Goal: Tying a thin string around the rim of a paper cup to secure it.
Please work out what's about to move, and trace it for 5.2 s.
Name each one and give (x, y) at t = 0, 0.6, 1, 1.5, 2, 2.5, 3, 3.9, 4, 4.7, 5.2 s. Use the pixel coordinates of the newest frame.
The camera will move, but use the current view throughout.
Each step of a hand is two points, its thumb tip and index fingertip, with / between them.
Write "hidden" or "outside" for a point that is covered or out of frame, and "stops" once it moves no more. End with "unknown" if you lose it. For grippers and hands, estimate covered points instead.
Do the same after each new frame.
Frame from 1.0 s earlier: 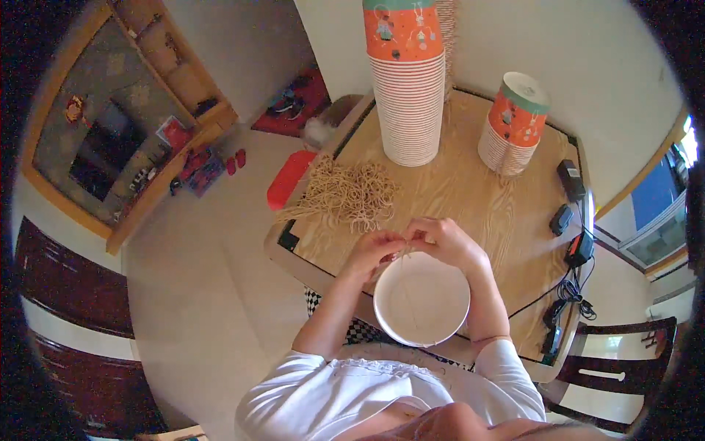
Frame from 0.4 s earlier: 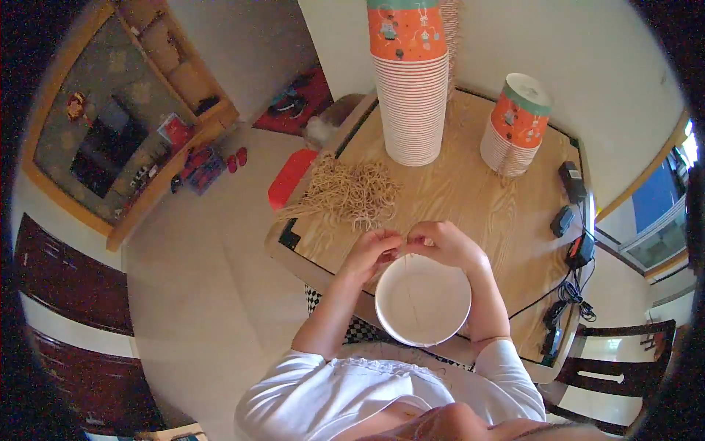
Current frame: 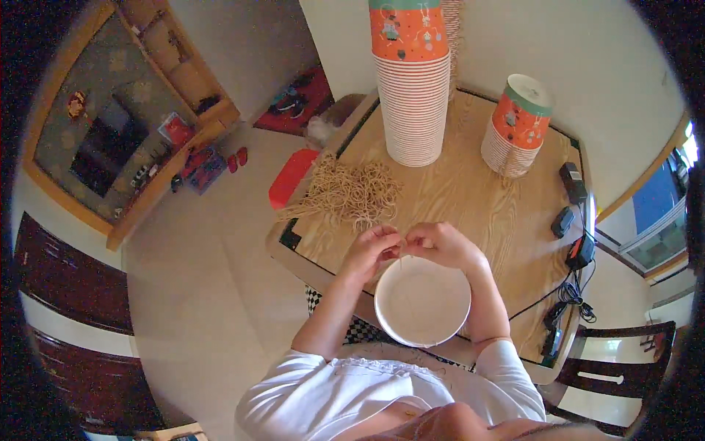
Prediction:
left hand: (394, 236)/(394, 232) (406, 249)/(401, 231) (407, 248)/(403, 236) (407, 248)/(402, 241) (405, 250)/(402, 244) (406, 247)/(400, 243) (401, 248)/(397, 245) (398, 243)/(397, 240) (400, 245)/(399, 241) (390, 234)/(393, 234) (403, 241)/(402, 238)

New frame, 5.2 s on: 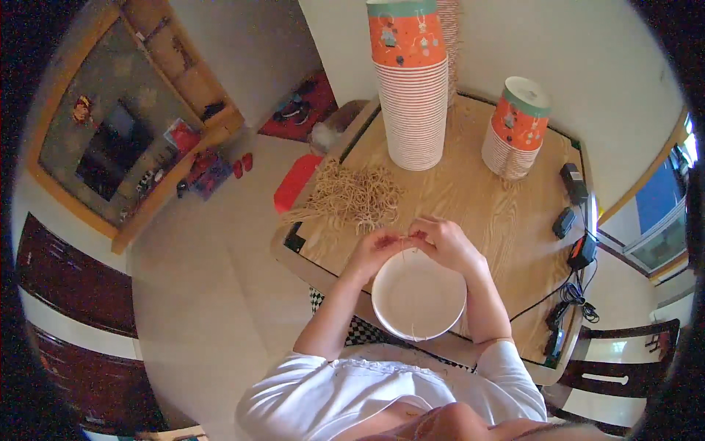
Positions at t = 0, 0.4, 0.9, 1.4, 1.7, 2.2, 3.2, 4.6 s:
orange paper cup with white interior: (419, 293) (418, 293) (421, 291) (417, 295) (421, 300) (423, 307) (424, 312) (408, 294)
thin tan string: (403, 249) (403, 249) (388, 260) (399, 252) (401, 257) (411, 256) (410, 256) (394, 240)
left hand: (405, 242)/(405, 240) (407, 243)/(406, 242) (389, 246)/(390, 245) (399, 241)/(399, 242) (404, 248)/(405, 252) (409, 250)/(407, 251) (404, 250)/(402, 248) (394, 234)/(399, 220)
right hand: (415, 241)/(414, 235) (413, 241)/(411, 233) (418, 242)/(415, 239) (414, 242)/(413, 242) (415, 247)/(415, 248) (417, 249)/(416, 259) (422, 262)/(424, 268) (424, 280)/(420, 270)

